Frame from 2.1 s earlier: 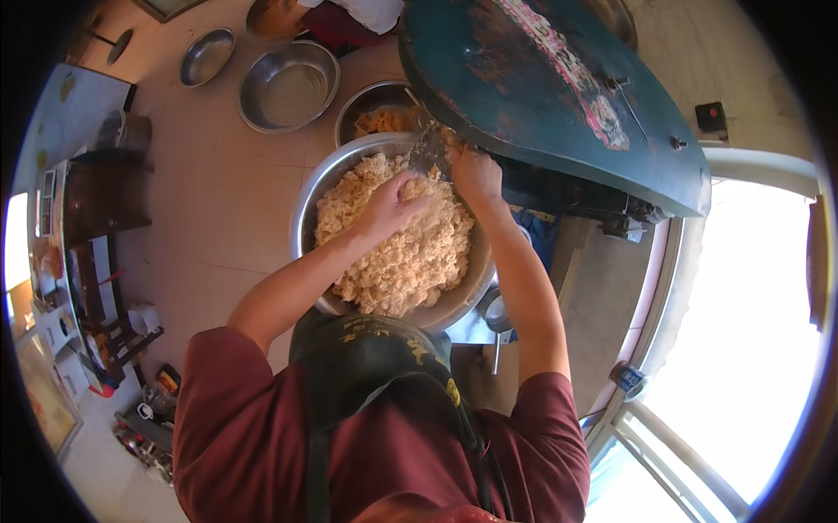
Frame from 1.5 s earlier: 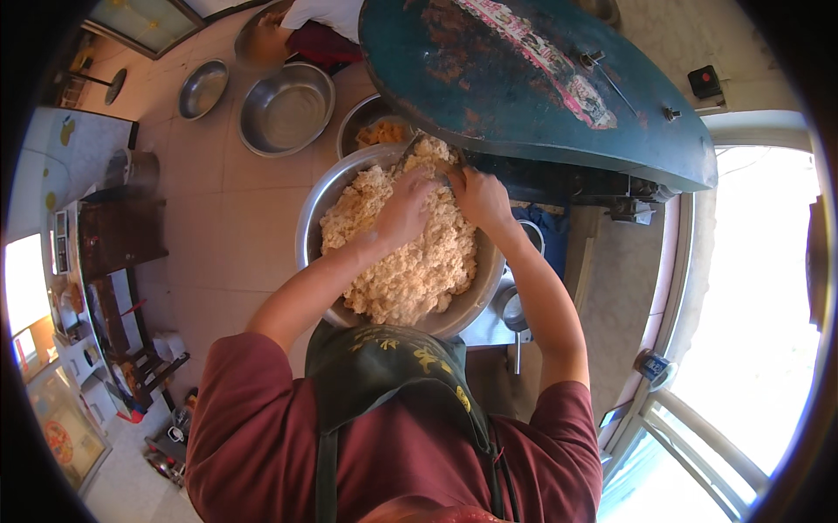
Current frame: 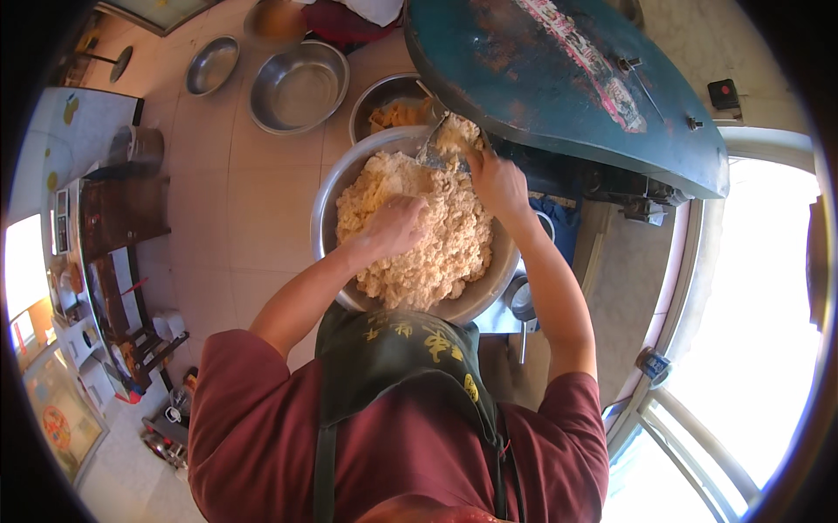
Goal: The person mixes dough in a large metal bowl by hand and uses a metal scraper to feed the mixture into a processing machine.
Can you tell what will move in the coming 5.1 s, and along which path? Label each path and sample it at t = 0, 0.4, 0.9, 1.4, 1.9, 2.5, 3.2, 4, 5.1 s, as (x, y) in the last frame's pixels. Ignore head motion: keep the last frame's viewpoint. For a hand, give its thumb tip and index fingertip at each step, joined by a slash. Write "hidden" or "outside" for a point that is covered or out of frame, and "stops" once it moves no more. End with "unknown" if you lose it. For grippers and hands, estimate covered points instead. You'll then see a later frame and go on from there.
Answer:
wooden-handled scraper: (469, 153) (462, 143) (477, 151) (477, 148) (473, 136) (481, 156) (473, 142) (471, 151) (469, 133)
left hand: (420, 229)/(421, 206) (429, 249)/(441, 217) (413, 227)/(427, 208) (438, 223)/(435, 187) (450, 207)/(449, 176) (449, 148)/(452, 130) (456, 149)/(463, 130) (454, 163)/(455, 153) (447, 164)/(450, 154)
right hand: (474, 158)/(485, 164) (464, 146)/(478, 157) (486, 161)/(489, 153) (489, 160)/(490, 146) (471, 141)/(487, 145) (485, 164)/(496, 172) (478, 150)/(488, 147) (474, 145)/(476, 134) (472, 144)/(480, 136)

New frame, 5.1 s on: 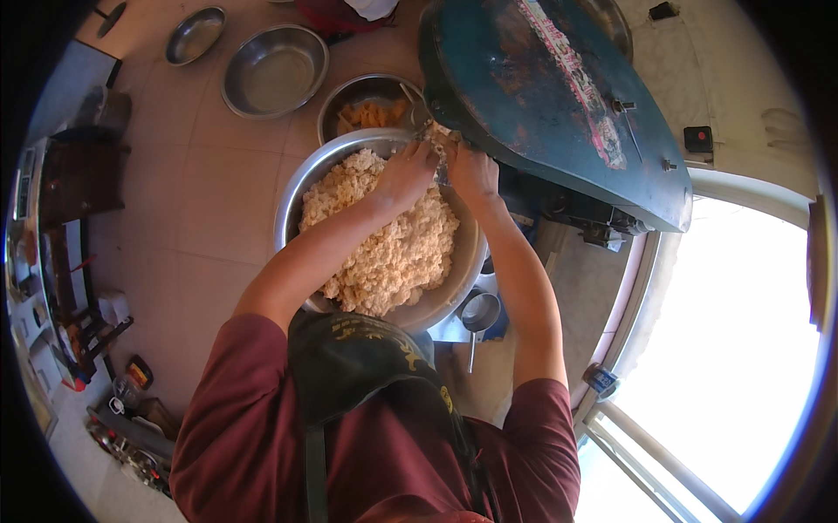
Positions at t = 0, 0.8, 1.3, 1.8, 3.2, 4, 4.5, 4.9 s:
wooden-handled scraper: (448, 144) (450, 158) (447, 154) (446, 165) (445, 140) (442, 153) (445, 147) (447, 167)
left hand: (422, 172)/(426, 162) (407, 182)/(421, 167) (384, 203)/(395, 190) (402, 216)/(406, 199) (400, 205)/(393, 197) (383, 220)/(381, 189) (407, 205)/(406, 176) (392, 201)/(400, 173)
right hand: (450, 155)/(458, 148) (452, 162)/(460, 157) (448, 165)/(458, 165) (451, 173)/(463, 177) (447, 154)/(460, 155) (442, 155)/(456, 145) (445, 159)/(458, 149) (453, 172)/(463, 175)

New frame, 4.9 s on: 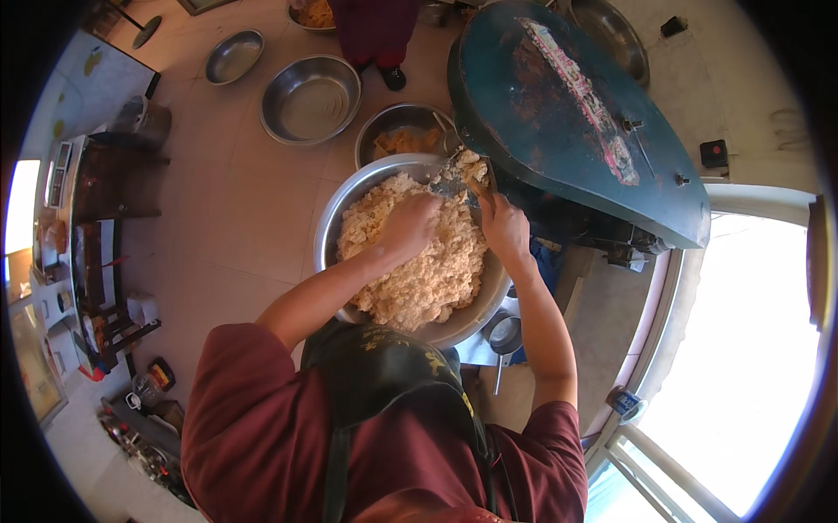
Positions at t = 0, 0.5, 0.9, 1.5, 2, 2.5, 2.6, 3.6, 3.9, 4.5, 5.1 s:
wooden-handled scraper: (478, 190) (482, 204) (485, 199) (475, 175) (481, 165) (486, 185) (487, 175) (478, 168) (478, 165) (472, 178) (497, 198)
left hand: (427, 221)/(435, 195) (379, 192)/(376, 190) (416, 235)/(407, 217) (397, 278)/(422, 260) (419, 265)/(446, 254) (419, 242)/(436, 228) (421, 242)/(436, 227) (419, 254)/(430, 230) (420, 252)/(432, 228) (430, 242)/(440, 217) (463, 218)/(465, 184)
right hand: (484, 195)/(493, 198) (493, 220)/(497, 219) (489, 206)/(496, 214) (478, 183)/(489, 179) (477, 173)/(490, 179) (481, 185)/(493, 190) (484, 183)/(496, 188) (473, 170)/(488, 171) (472, 172)/(486, 172) (473, 183)/(476, 168) (493, 193)/(503, 204)

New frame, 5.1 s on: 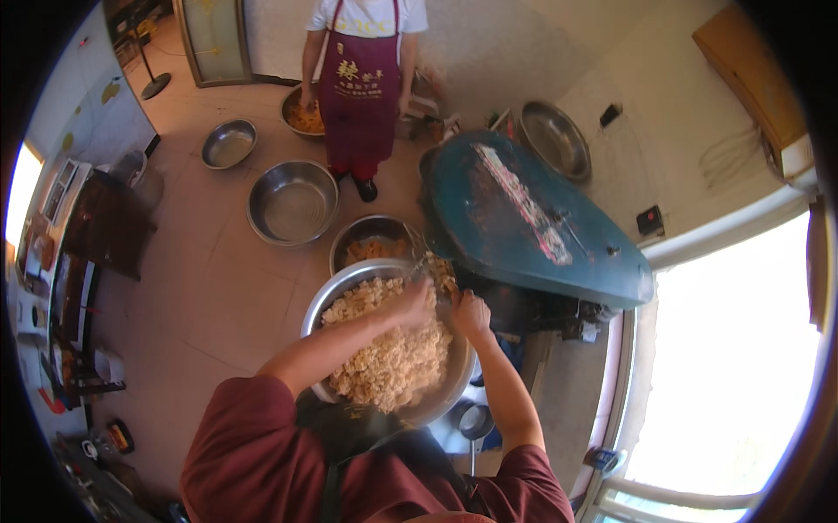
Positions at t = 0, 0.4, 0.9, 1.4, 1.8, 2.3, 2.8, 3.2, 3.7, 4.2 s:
wooden-handled scraper: (454, 294) (439, 289) (434, 270) (437, 277) (438, 273) (438, 291) (440, 273) (448, 279) (443, 279) (450, 282)
crumbly pale dough: (388, 344) (390, 347) (384, 349) (383, 349) (386, 347) (382, 345) (382, 342) (384, 347) (375, 336) (371, 331)
left hand: (427, 312)/(427, 284) (414, 290)/(422, 265) (381, 299)/(383, 283) (391, 328)/(393, 305) (379, 338)/(386, 314) (364, 345)/(378, 315) (370, 301)/(365, 283) (395, 303)/(386, 295) (374, 355)/(386, 328) (394, 332)/(401, 309)
right hand: (451, 290)/(460, 299) (441, 288)/(449, 300) (433, 278)/(439, 277) (435, 280)/(434, 282) (441, 276)/(440, 263) (435, 285)/(444, 293) (440, 278)/(450, 279) (447, 286)/(455, 291) stops

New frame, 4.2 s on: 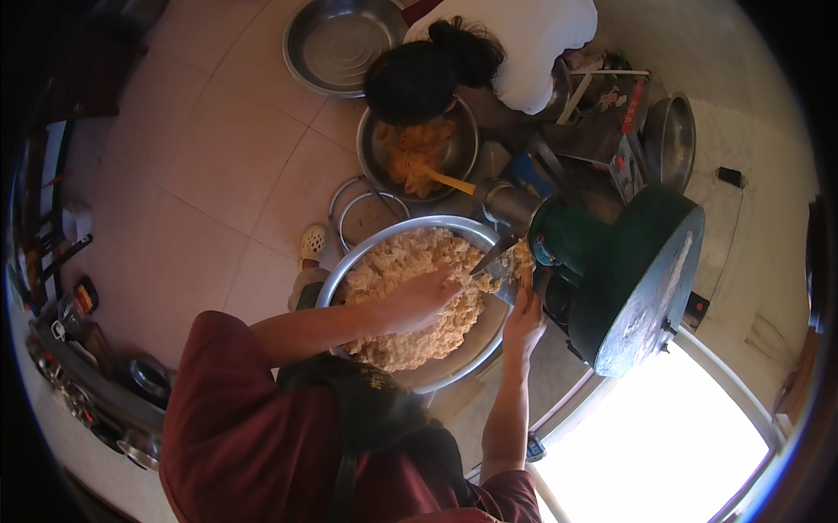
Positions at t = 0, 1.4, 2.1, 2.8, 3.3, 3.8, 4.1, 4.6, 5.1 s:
wooden-handled scraper: (525, 277) (519, 249) (516, 246) (509, 283) (507, 329) (491, 340) (493, 342) (508, 326) (511, 278)
crumbly pale dough: (412, 297) (431, 332) (425, 320) (428, 318) (419, 306) (434, 324) (417, 310) (413, 300) (419, 309)
left hand: (439, 310)/(460, 287) (453, 328)/(478, 312) (424, 321)/(451, 300) (441, 282)/(465, 273) (442, 322)/(445, 307) (433, 316)/(456, 298) (458, 295)/(475, 286) (425, 312)/(432, 288) (425, 316)/(449, 299)
right hand: (520, 284)/(522, 285) (511, 256)/(517, 258) (508, 254)/(510, 249) (512, 290)/(508, 291) (506, 340)/(506, 334) (489, 352)/(489, 344) (490, 355)/(492, 346) (504, 338)/(501, 336) (516, 285)/(509, 290)

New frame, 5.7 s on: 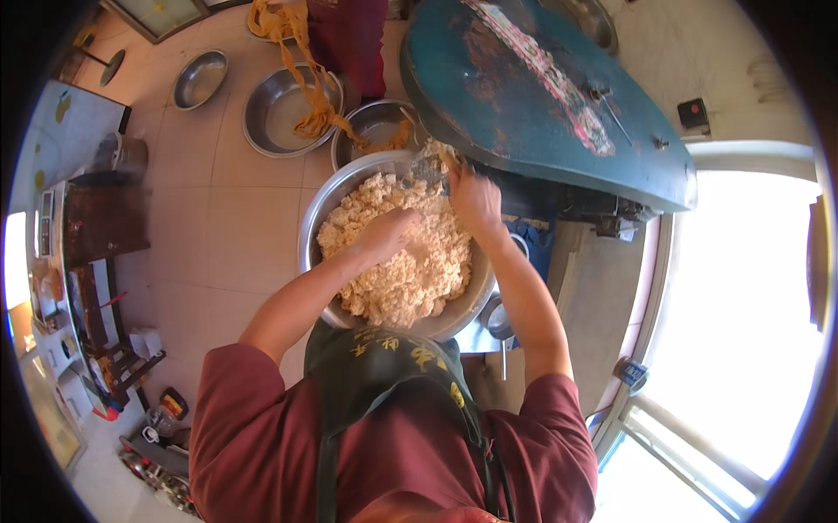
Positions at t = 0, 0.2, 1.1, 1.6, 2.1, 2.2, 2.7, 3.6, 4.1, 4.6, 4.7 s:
wooden-handled scraper: (453, 166) (454, 156) (467, 177) (473, 211) (461, 201) (455, 187) (457, 180) (454, 159) (443, 178) (454, 154) (466, 168)
left hand: (410, 236)/(418, 218) (414, 239)/(424, 217) (437, 178)/(455, 158) (426, 279)/(451, 257) (435, 252)/(444, 234) (431, 239)/(438, 221) (419, 236)/(421, 220) (415, 245)/(421, 220) (411, 243)/(420, 217) (433, 227)/(431, 203) (440, 202)/(436, 176)
right hand: (447, 171)/(459, 172) (450, 163)/(462, 164) (469, 176)/(479, 189) (476, 216)/(483, 217) (462, 204)/(470, 211) (457, 190)/(468, 201) (458, 185)/(468, 193) (458, 170)/(470, 167) (447, 177)/(461, 179) (456, 162)/(468, 162) (464, 164)/(477, 171)

